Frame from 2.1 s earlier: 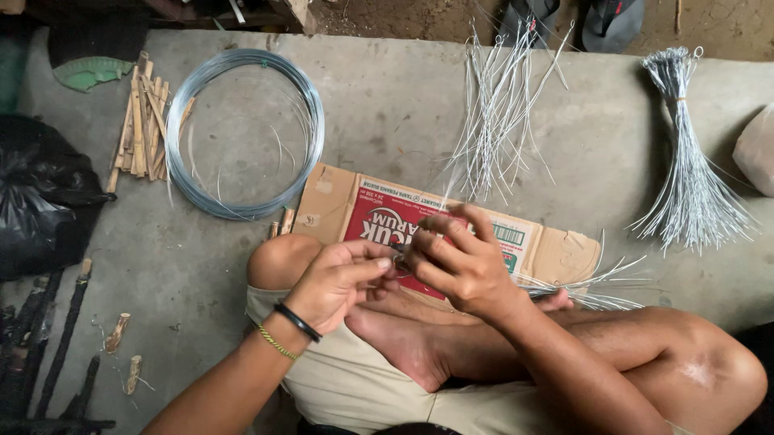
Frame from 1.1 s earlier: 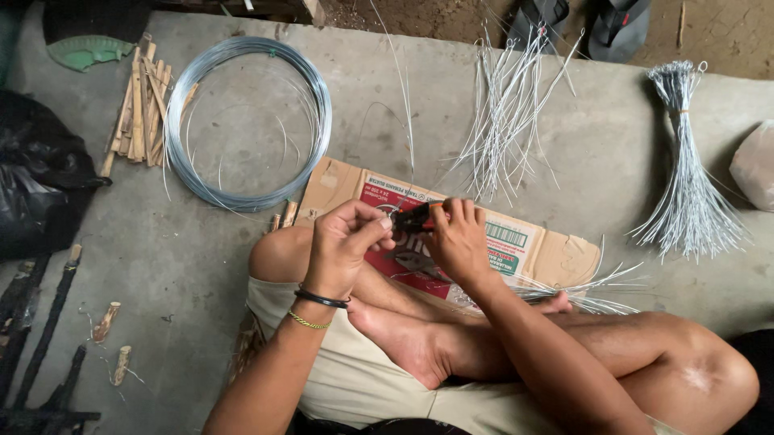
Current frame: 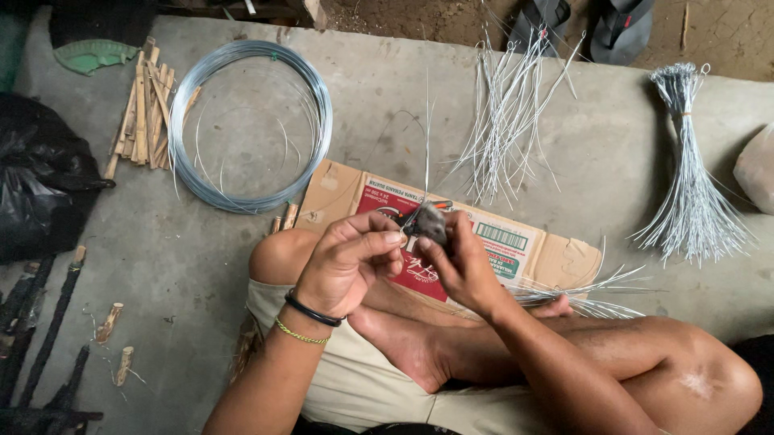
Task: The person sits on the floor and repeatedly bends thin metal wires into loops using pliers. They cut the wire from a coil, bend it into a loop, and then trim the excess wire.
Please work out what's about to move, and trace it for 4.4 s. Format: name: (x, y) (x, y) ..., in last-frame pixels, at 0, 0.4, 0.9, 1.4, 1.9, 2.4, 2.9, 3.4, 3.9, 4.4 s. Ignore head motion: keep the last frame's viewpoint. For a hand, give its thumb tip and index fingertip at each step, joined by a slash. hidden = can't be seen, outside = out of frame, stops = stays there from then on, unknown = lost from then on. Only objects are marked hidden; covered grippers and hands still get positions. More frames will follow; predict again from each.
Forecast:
grey metal pliers: (431, 225) (422, 238) (425, 237) (426, 234) (423, 235) (430, 242) (425, 238) (428, 236) (436, 250) (431, 248)
thin wire piece: (427, 157) (434, 152) (436, 153) (447, 153) (460, 182) (449, 199) (437, 180) (429, 189) (447, 170) (455, 159)
left hand: (388, 235)/(395, 233) (403, 236)/(403, 234) (408, 241)/(407, 240) (409, 233)/(405, 230) (403, 232)/(413, 241) (413, 241)/(421, 254) (407, 237)/(403, 239) (414, 244)/(412, 245) (422, 258)/(426, 266) (419, 248)/(413, 245)
right hand: (421, 240)/(431, 227) (424, 254)/(423, 221) (437, 247)/(430, 216) (437, 249)/(435, 222) (432, 253)/(433, 232) (435, 251)/(433, 226) (433, 256)/(432, 233) (430, 254)/(432, 235) (429, 252)/(432, 233) (422, 260)/(432, 234)

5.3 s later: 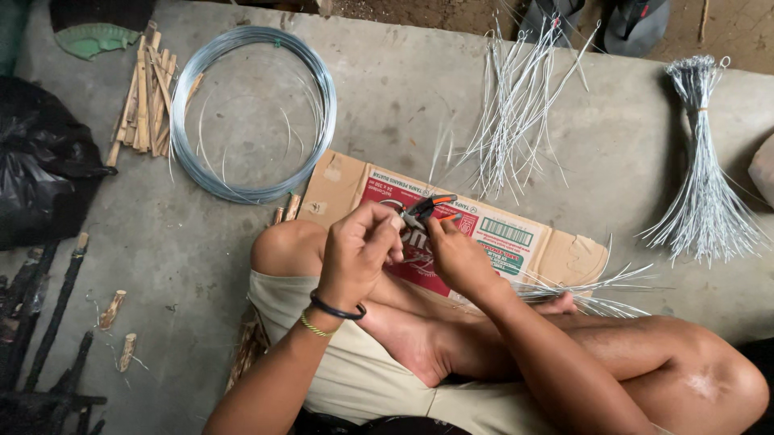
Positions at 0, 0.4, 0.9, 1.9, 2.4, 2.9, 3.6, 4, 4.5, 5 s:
grey metal pliers: (417, 226) (412, 258) stops
black and orange wire cutters: (433, 209) (433, 209) (433, 209) (433, 209) (433, 209) (433, 209) (420, 216) (439, 196) (411, 238) (412, 237)
thin wire piece: (437, 160) (449, 175) (448, 241) (321, 233) (362, 265) (405, 256) (399, 243) (378, 216) (390, 217) (393, 226)
left hand: (394, 223)/(398, 228) (404, 238)/(402, 249) (439, 244)/(439, 240) (134, 180)/(157, 186) (216, 246)/(182, 243) (401, 275)/(406, 256) (381, 255)/(393, 256) (370, 231)/(378, 223) (386, 224)/(394, 221) (391, 229)/(399, 230)
right hand: (435, 244)/(433, 225) (443, 230)/(457, 214) (461, 251)/(461, 248) (426, 254)/(425, 251) (411, 274)/(409, 267) (415, 273)/(419, 256) (445, 228)/(426, 201) (443, 219)/(444, 200) (407, 260)/(406, 231) (409, 259)/(410, 238)

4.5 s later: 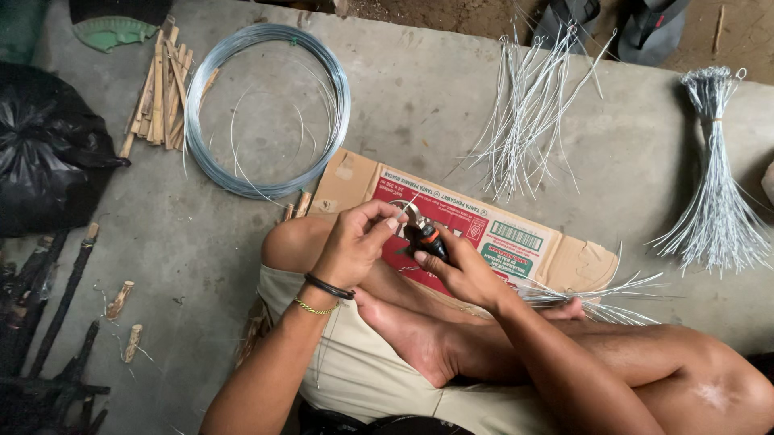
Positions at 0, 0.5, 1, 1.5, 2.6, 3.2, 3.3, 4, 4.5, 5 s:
black and orange wire cutters: (427, 234) (429, 233) (426, 243) (423, 240) (442, 228) stops
thin wire piece: (400, 214) (403, 223) (401, 229) (390, 227) (471, 187) (576, 157) stops
thin wire piece: hidden hidden hidden hidden hidden hidden hidden (367, 220) (267, 204) (388, 272)
left hand: (396, 220)/(404, 219) (401, 226)/(408, 227) (399, 233)/(404, 233) (385, 232)/(388, 228) (471, 271)/(497, 262) (423, 280)/(435, 254) (439, 282)/(440, 259) (345, 218)/(341, 216) (229, 165)/(233, 165) (378, 182)/(378, 184)
right hand: (415, 257)/(414, 229) (417, 256)/(419, 236) (409, 271)/(406, 245) (407, 259)/(413, 247) (476, 207)/(462, 200) (496, 192)/(496, 181) (464, 226)/(461, 216) (450, 236)/(450, 230) (435, 254)/(435, 249) (423, 234)/(426, 234)

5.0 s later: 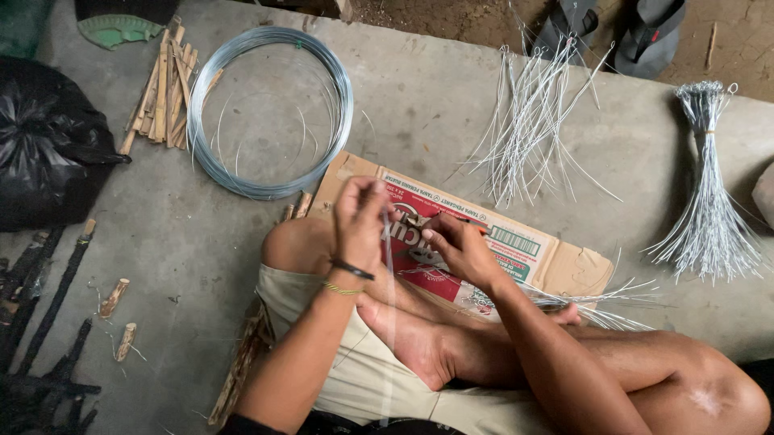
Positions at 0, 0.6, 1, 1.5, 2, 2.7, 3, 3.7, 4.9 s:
thin wire piece: (389, 272) (364, 264) (384, 267) (434, 274) (438, 322) (472, 306) (496, 301) (493, 299) (491, 269)
left hand: (381, 182)/(380, 184) (393, 174)/(390, 177) (461, 220)/(458, 223) (460, 201)/(458, 194) (492, 230)/(495, 192) (505, 232)/(501, 213) (497, 231)/(487, 221) (490, 248)/(494, 224) (515, 285)/(505, 271)
right hand: (424, 235)/(427, 235) (432, 225)/(433, 222) (478, 197)/(473, 184) (545, 206)/(545, 191) (533, 224)/(532, 217) (522, 236)/(529, 223) (493, 254)/(515, 222) (515, 235)/(516, 233) (510, 268)/(515, 265)

